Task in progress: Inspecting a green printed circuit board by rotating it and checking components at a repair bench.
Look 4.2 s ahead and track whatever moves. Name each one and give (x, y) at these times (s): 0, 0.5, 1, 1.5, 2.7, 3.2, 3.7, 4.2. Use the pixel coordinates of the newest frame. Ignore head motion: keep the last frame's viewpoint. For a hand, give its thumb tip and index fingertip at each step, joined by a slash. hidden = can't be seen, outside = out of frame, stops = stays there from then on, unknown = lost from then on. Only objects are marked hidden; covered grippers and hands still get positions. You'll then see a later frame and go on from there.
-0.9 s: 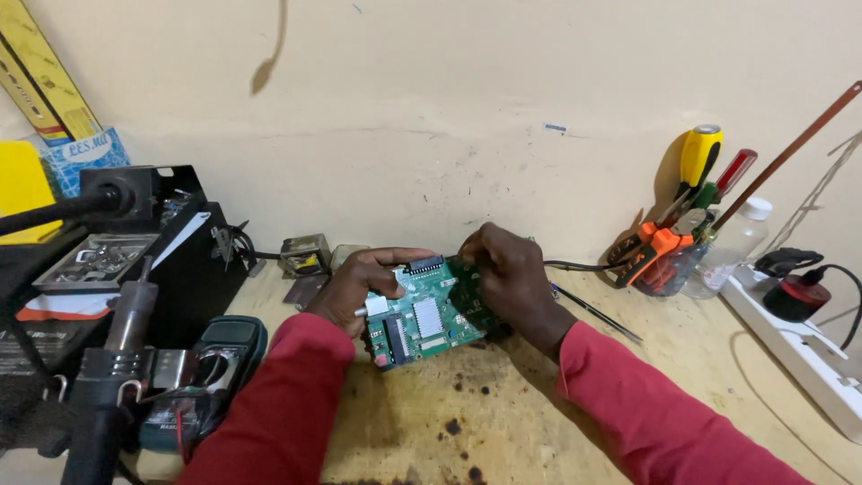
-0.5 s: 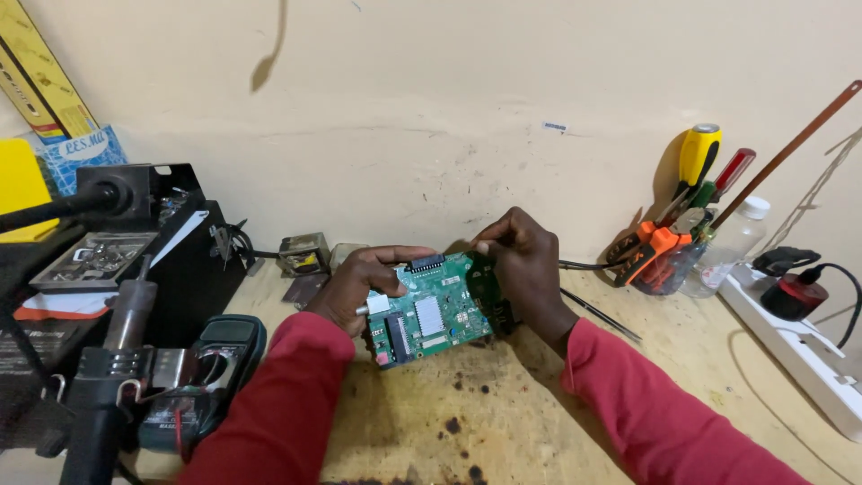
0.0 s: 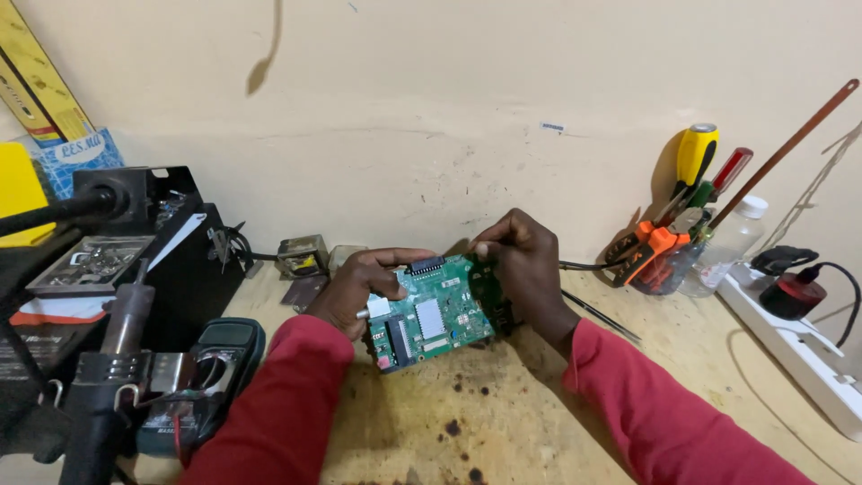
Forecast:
right hand: (483, 241)/(484, 246) (486, 231)/(484, 230) (485, 237)/(485, 235) (481, 240)/(481, 240) (472, 246)/(471, 240) (471, 248)/(468, 244) (465, 259)/(457, 254) (462, 255)/(456, 256)

